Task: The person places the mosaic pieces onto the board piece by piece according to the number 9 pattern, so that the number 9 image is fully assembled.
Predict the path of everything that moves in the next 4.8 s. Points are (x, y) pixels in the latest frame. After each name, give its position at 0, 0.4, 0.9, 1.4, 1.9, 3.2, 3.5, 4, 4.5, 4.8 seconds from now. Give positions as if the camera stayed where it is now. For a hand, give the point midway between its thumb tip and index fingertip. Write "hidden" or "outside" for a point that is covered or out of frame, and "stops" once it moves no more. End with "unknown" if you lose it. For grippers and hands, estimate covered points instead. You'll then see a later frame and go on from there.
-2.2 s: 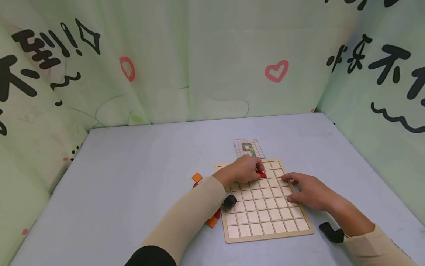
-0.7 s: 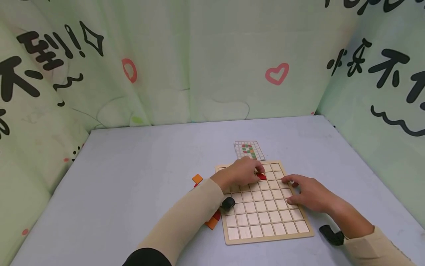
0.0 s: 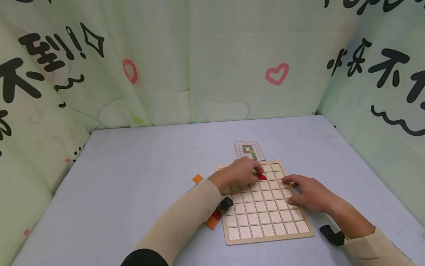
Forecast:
green square mosaic piece: hidden (206, 193) (206, 193) (206, 193) (206, 193) (206, 191) (206, 190) (210, 184) (230, 184) (239, 184)
left hand: (264, 175) (250, 169) (226, 169) (209, 180) (206, 186) (213, 190) (212, 189) (217, 183) (235, 182) (243, 183)

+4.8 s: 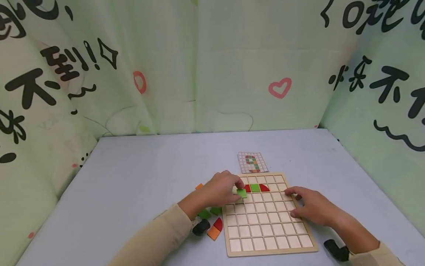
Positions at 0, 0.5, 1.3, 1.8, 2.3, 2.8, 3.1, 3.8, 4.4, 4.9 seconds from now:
green square mosaic piece: (242, 193) (256, 195) (265, 196) stops
left hand: (246, 192) (260, 194) (270, 194) (272, 194) (272, 195) (273, 195) (273, 194) (274, 195) (272, 194) (268, 193)

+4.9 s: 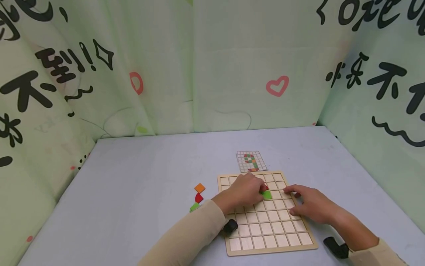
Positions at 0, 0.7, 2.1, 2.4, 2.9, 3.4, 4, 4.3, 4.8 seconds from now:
left hand: (267, 192) (255, 190) (223, 195) (223, 203) (220, 206) (219, 205) (220, 205) stops

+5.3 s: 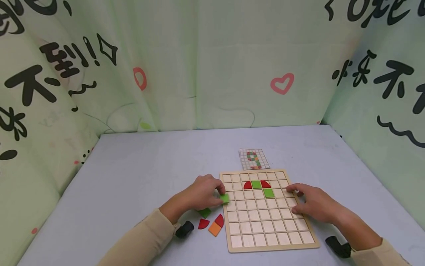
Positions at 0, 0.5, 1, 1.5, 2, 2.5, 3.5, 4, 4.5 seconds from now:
green square mosaic piece: (224, 198) (234, 196) (242, 196) (248, 196) stops
left hand: (229, 198) (238, 197) (246, 196) (251, 196) stops

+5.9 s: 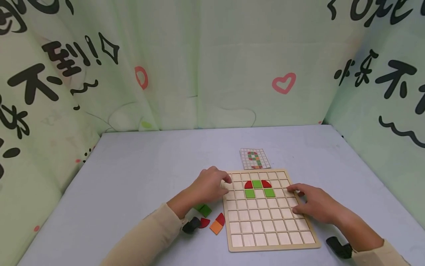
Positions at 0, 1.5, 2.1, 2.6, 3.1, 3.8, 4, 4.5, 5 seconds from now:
left hand: (235, 186) (207, 185) (206, 186) (206, 190) (208, 192) (207, 193) (207, 194) (211, 193) (213, 193)

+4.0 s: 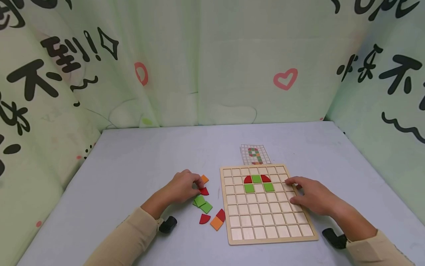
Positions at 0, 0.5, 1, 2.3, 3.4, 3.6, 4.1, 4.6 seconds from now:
red quarter-circle mosaic piece: (205, 191) (205, 191) (206, 191) (225, 190) (248, 197) (248, 198) (250, 199) (253, 199)
left hand: (207, 190) (211, 190) (213, 190) (232, 189) (254, 197) (255, 197) stops

